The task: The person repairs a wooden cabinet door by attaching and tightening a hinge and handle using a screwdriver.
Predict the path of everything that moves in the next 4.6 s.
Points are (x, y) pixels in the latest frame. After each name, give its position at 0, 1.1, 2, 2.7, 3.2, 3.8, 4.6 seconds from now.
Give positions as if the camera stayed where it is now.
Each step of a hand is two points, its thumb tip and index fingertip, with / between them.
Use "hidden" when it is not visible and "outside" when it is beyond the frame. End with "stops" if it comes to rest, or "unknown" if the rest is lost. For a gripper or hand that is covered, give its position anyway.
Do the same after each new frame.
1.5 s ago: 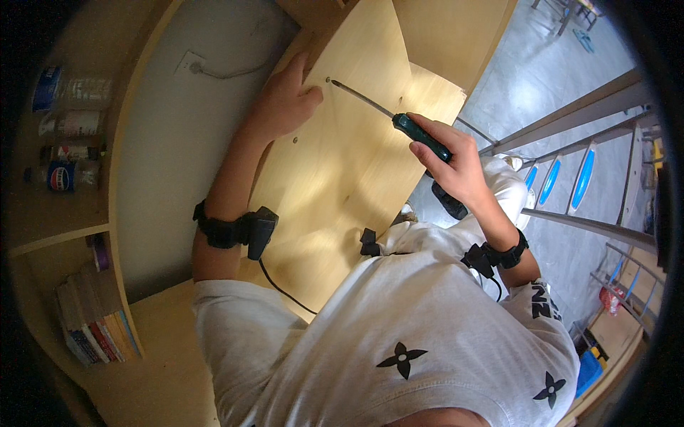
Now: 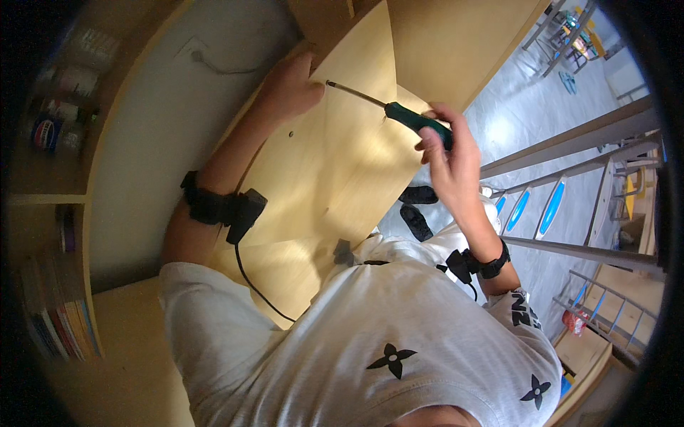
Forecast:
green-handled screwdriver: (391, 109) (394, 113) (386, 105) (384, 109) (389, 105) (405, 113) (364, 162)
left hand: (317, 83)/(313, 71) (321, 88)/(314, 61) (311, 85)/(305, 67) (315, 86)/(310, 63) (316, 87)/(311, 61) (324, 99)/(317, 62) (312, 95)/(302, 75)
right hand: (429, 128)/(440, 108) (433, 137)/(445, 115) (422, 130)/(436, 105) (419, 133)/(396, 106) (420, 130)/(389, 107) (427, 117)/(412, 110) (386, 178)/(374, 151)

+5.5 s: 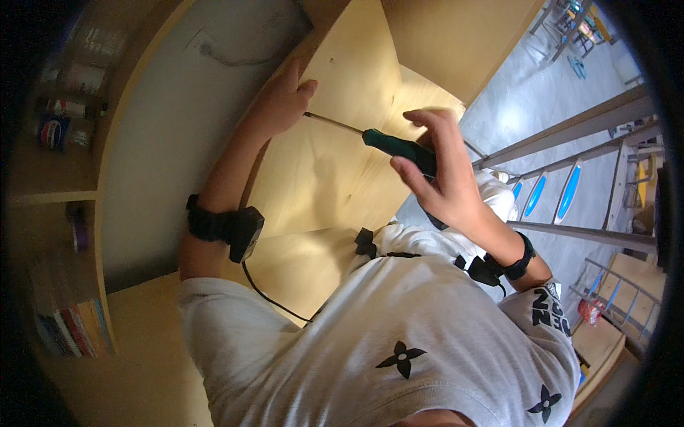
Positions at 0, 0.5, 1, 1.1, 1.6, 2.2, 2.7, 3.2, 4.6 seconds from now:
green-handled screwdriver: (370, 137) (368, 131) (367, 128) (369, 129) (373, 130) (376, 130) (374, 142) (374, 142) (414, 191)
right hand: (406, 160)/(415, 116) (405, 159)/(409, 124) (405, 159)/(409, 123) (406, 157)/(411, 123) (408, 157)/(417, 123) (413, 155)/(417, 124) (418, 171)/(389, 145) (410, 168)/(376, 141) (444, 206)/(425, 182)

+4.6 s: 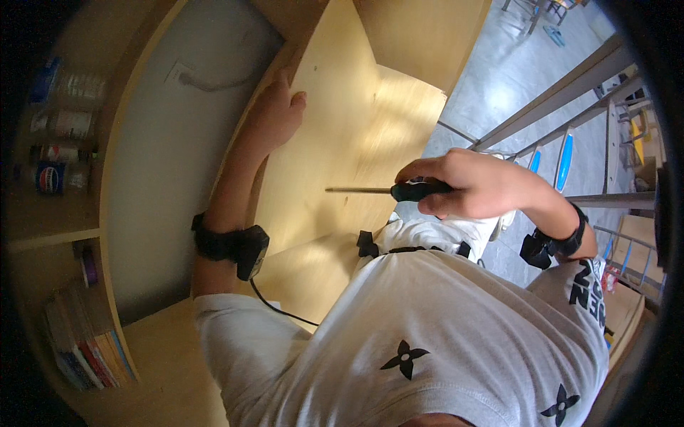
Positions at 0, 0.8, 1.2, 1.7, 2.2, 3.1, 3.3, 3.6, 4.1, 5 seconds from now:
green-handled screwdriver: (398, 191) (453, 360) (460, 340) (439, 113) (484, 115) (474, 165) (462, 168) (453, 164) (451, 173) (454, 171)
wooden cabinet door with metal handle: (315, 144) (315, 146) (315, 143) (306, 153) (410, 161) (403, 168) (393, 172) (381, 167) (376, 158) (376, 148)
left hand: (302, 94)/(285, 79) (312, 105)/(294, 82) (293, 116)/(278, 79) (280, 163)/(272, 108) (341, 158)/(337, 145) (383, 310)/(379, 307) (391, 318)/(386, 317) (368, 325)/(364, 322) (286, 348)/(274, 349) (273, 342)/(269, 343)
right hand: (429, 202)/(408, 180) (541, 289)/(561, 286) (509, 290)/(532, 262) (415, 128)/(437, 147) (460, 130)/(475, 142) (465, 173)/(465, 171) (453, 178)/(453, 174) (444, 176)/(443, 173) (441, 173)/(439, 175) (446, 178)/(445, 179)

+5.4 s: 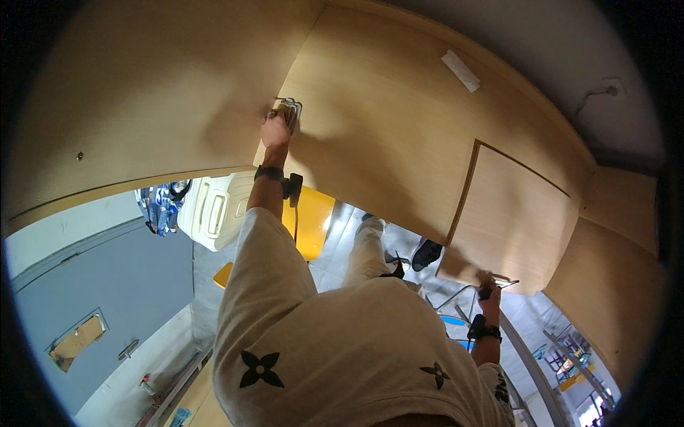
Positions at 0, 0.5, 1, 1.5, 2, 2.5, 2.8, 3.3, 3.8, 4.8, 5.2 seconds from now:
green-handled screwdriver: (493, 288) (491, 289) (491, 289) (491, 291) (491, 291) (491, 291) (492, 280) (496, 275) (518, 329) (439, 402) (408, 387)
wooden cabinet door with metal handle: (510, 221) (510, 221) (511, 221) (510, 221) (512, 220) (513, 229) (502, 214) (511, 213) (521, 284) (455, 363) (442, 358)
left hand: (286, 118)/(282, 114) (270, 111)/(272, 108) (265, 121)/(270, 119) (277, 111)/(273, 114) (284, 103)/(280, 112) (281, 91)/(282, 101) (309, 104)/(311, 116) (402, 184)/(406, 191) (463, 216)/(453, 226) (468, 307)/(459, 316) (462, 334)/(459, 332)
right hand: (494, 280)/(488, 280) (488, 283)/(486, 281) (488, 283)/(486, 281) (491, 283)/(489, 280) (489, 284)/(488, 281) (496, 286)/(490, 286) (498, 272)/(494, 270) (500, 266)/(494, 260) (516, 319)/(517, 317) (439, 405)/(445, 404) (411, 388)/(422, 383)

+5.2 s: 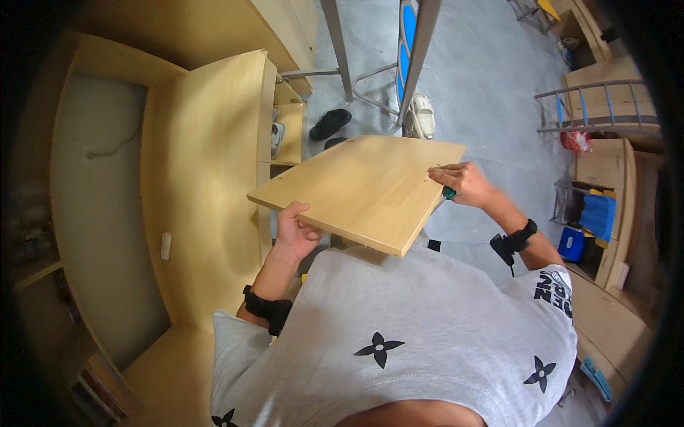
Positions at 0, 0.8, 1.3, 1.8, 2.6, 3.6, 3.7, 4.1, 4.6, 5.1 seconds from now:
green-handled screwdriver: (448, 193) (446, 160) (474, 167) (526, 162) (427, 136) (367, 96) (368, 97) (366, 115) (384, 159) (406, 161)
wooden cabinet door with metal handle: (363, 190) (327, 201) (352, 221) (395, 199) (348, 185) (335, 103) (336, 105) (325, 107) (342, 144) (351, 148)
left hand: (305, 204)/(303, 210) (249, 272)/(255, 241) (254, 272)/(260, 254) (316, 241)/(328, 230) (337, 246)/(338, 254) (386, 259)/(386, 262) (388, 258)/(387, 261) (373, 226)/(378, 230) (326, 159)/(346, 165) (344, 145)/(348, 150)
right hand: (451, 185)/(435, 175) (438, 146)/(433, 154) (470, 174)/(456, 173) (511, 163)/(505, 163) (412, 154)/(416, 156) (365, 97)/(364, 92) (366, 97)/(364, 91) (370, 115)/(364, 108) (389, 157)/(374, 146) (403, 158)/(392, 148)

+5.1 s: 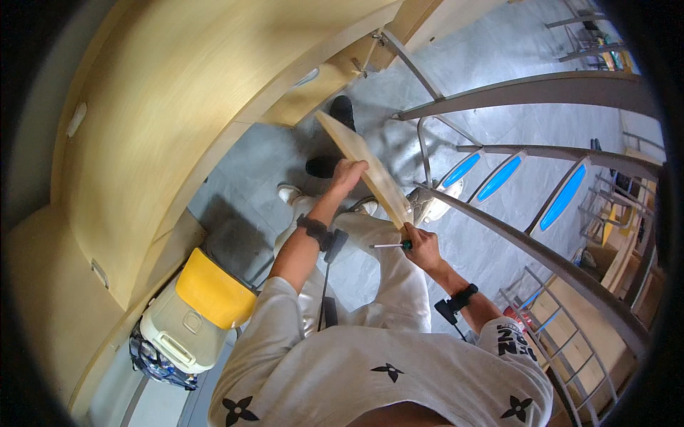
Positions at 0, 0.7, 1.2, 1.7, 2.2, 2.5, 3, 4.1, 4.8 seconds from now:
green-handled screwdriver: (405, 246) (392, 233) (359, 249) (378, 269) (401, 231) (400, 204) (441, 171) (449, 131) (437, 129)
wooden cabinet door with metal handle: (369, 173) (352, 168) (302, 200) (310, 201) (347, 179) (360, 145) (400, 126) (407, 107) (404, 107)
left hand: (365, 163)/(362, 168) (339, 176)/(339, 183) (292, 203)/(289, 211) (309, 207)/(308, 212) (358, 181)/(357, 186) (377, 158)/(374, 166) (369, 127)/(373, 133) (374, 114)/(369, 120) (377, 113)/(373, 117)
right hand: (406, 239)/(407, 220) (394, 231)/(393, 216) (363, 250)/(356, 233) (383, 265)/(378, 250) (403, 230)/(406, 222) (406, 198)/(407, 193) (433, 167)/(437, 160) (434, 129)/(441, 136) (423, 128)/(428, 130)

